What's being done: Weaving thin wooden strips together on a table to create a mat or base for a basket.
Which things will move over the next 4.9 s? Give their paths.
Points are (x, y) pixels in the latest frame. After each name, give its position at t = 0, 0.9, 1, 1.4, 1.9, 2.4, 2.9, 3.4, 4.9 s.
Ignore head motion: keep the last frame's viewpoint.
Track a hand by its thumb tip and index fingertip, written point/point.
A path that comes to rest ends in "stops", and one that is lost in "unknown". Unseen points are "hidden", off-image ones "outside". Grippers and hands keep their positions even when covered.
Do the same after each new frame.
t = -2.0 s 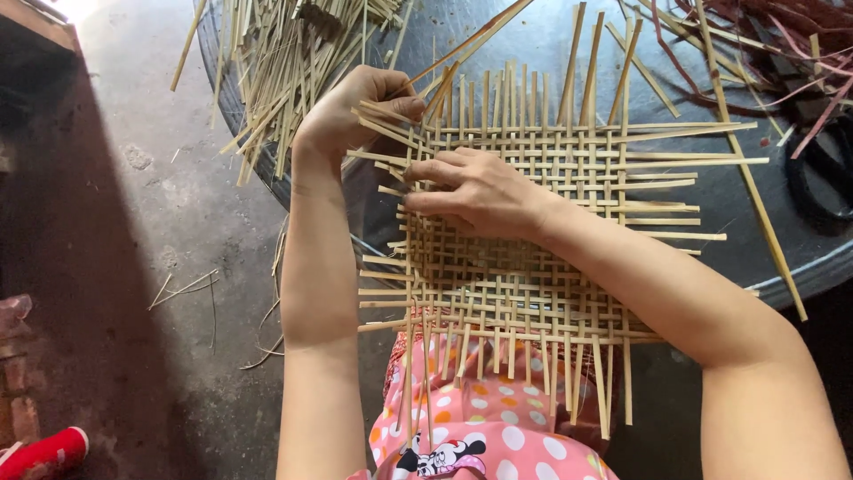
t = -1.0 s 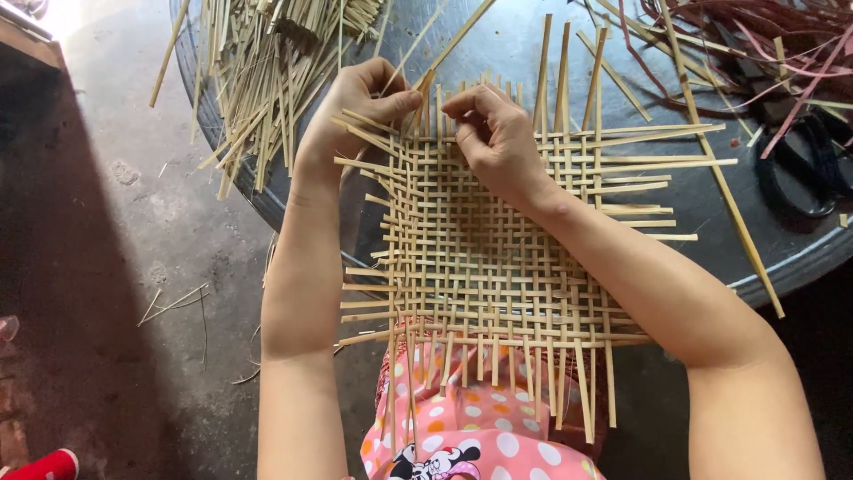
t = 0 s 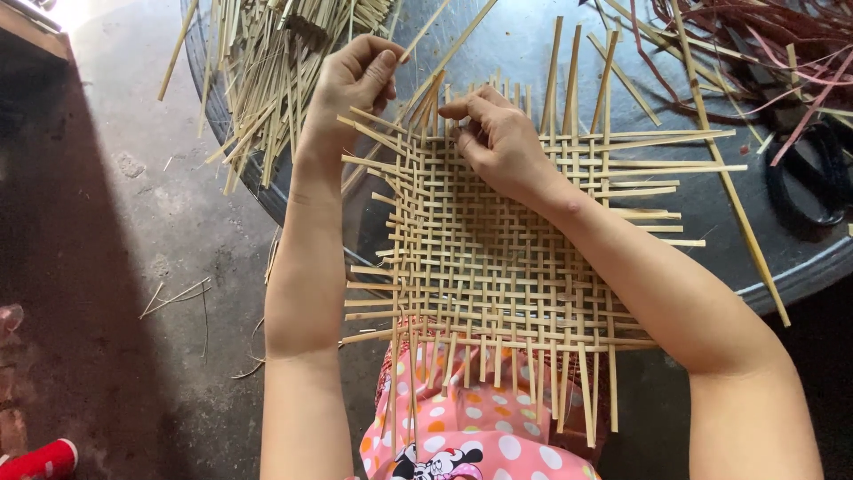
long thin bamboo strip: (426, 27) (381, 20) (379, 21) (392, 22) (426, 37) (440, 34) stops
left hand: (393, 55)/(405, 61) (361, 49)/(370, 42) (361, 48)/(368, 43) (391, 50)/(396, 62) (430, 86)/(420, 74) (427, 82)/(425, 86) (426, 82)/(428, 83) (434, 91)/(428, 87) (432, 89)/(427, 84)
right hand: (461, 131)/(441, 114) (521, 64)/(510, 50) (540, 55)/(531, 41) (533, 59)/(522, 49) (477, 101)/(463, 67) (462, 131)/(455, 71) (467, 110)/(460, 66) (479, 106)/(461, 69) (479, 109)/(458, 75)

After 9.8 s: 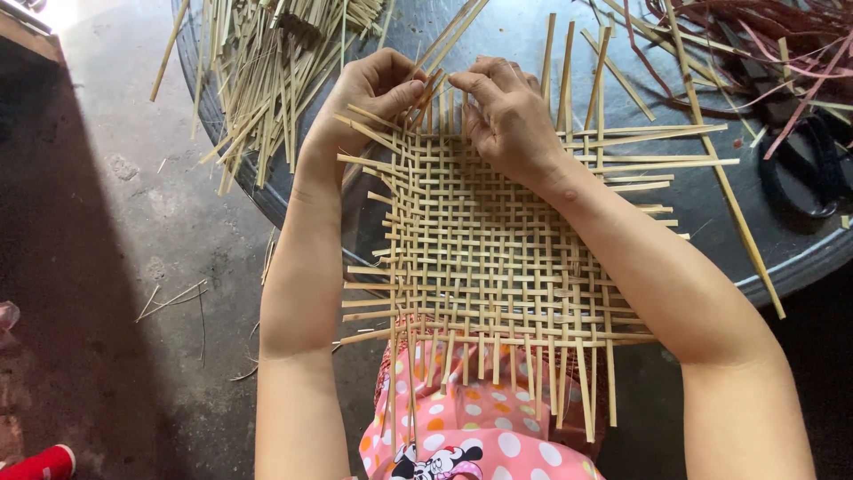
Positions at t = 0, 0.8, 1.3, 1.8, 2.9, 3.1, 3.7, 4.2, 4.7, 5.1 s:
long thin bamboo strip: (449, 29) (449, 29) (437, 27) (377, 14) (381, 14) (382, 14) (389, 13) (412, 23) (431, 30) (486, 35)
left hand: (425, 84)/(419, 83) (424, 84)/(419, 82) (414, 63)/(415, 80) (374, 36)/(383, 39) (366, 40)/(376, 35) (369, 40)/(377, 36) (383, 39)/(385, 41) (408, 58)/(403, 76) (386, 72)/(396, 72) (410, 69)/(406, 94)

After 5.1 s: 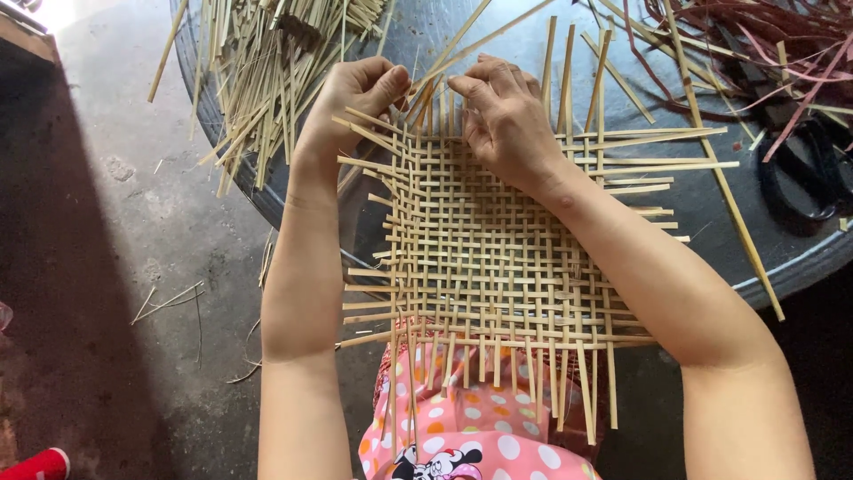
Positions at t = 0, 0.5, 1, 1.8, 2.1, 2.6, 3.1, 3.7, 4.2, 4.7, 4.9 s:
long thin bamboo strip: (486, 37) (547, 50) (568, 50) (570, 50) (571, 51) (571, 48) (537, 45) (533, 51) (563, 64) (565, 70) (567, 71)
left hand: (411, 70)/(406, 96) (427, 87)/(409, 100) (421, 90)/(407, 107) (423, 97)/(407, 114) (422, 98)/(410, 113) (422, 98)/(412, 112) (419, 94)/(417, 108) (419, 87)/(406, 108) (415, 93)/(398, 112) (418, 76)/(427, 74) (426, 108)/(423, 93)
right hand: (471, 111)/(450, 81) (464, 121)/(445, 91) (450, 129)/(439, 77) (455, 134)/(445, 109) (451, 133)/(439, 94) (448, 134)/(434, 80) (453, 138)/(436, 75) (438, 102)/(434, 48) (448, 87)/(449, 102) stops

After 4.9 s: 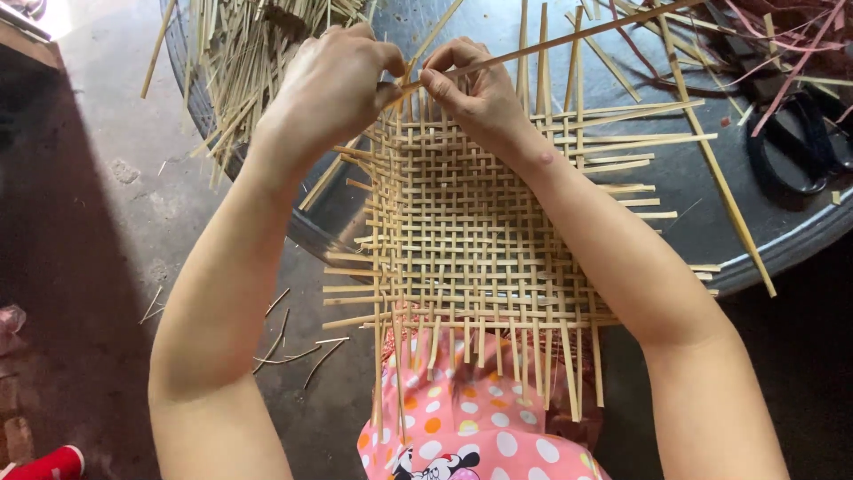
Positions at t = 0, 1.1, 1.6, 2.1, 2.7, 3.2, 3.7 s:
long thin bamboo strip: (540, 47) (482, 36) (479, 42) (481, 37) (476, 40) (528, 69) (445, 31)
left hand: (403, 91)/(400, 76) (385, 87)/(395, 95) (377, 96)/(378, 102) (369, 101)/(380, 103) (378, 101)/(397, 98) (365, 100)/(387, 108) (370, 107)/(385, 103)
right hand: (420, 74)/(425, 85) (405, 82)/(403, 84) (415, 91)/(395, 58) (414, 88)/(402, 50) (419, 88)/(426, 88) (442, 126)/(430, 143) (435, 87)/(430, 62)

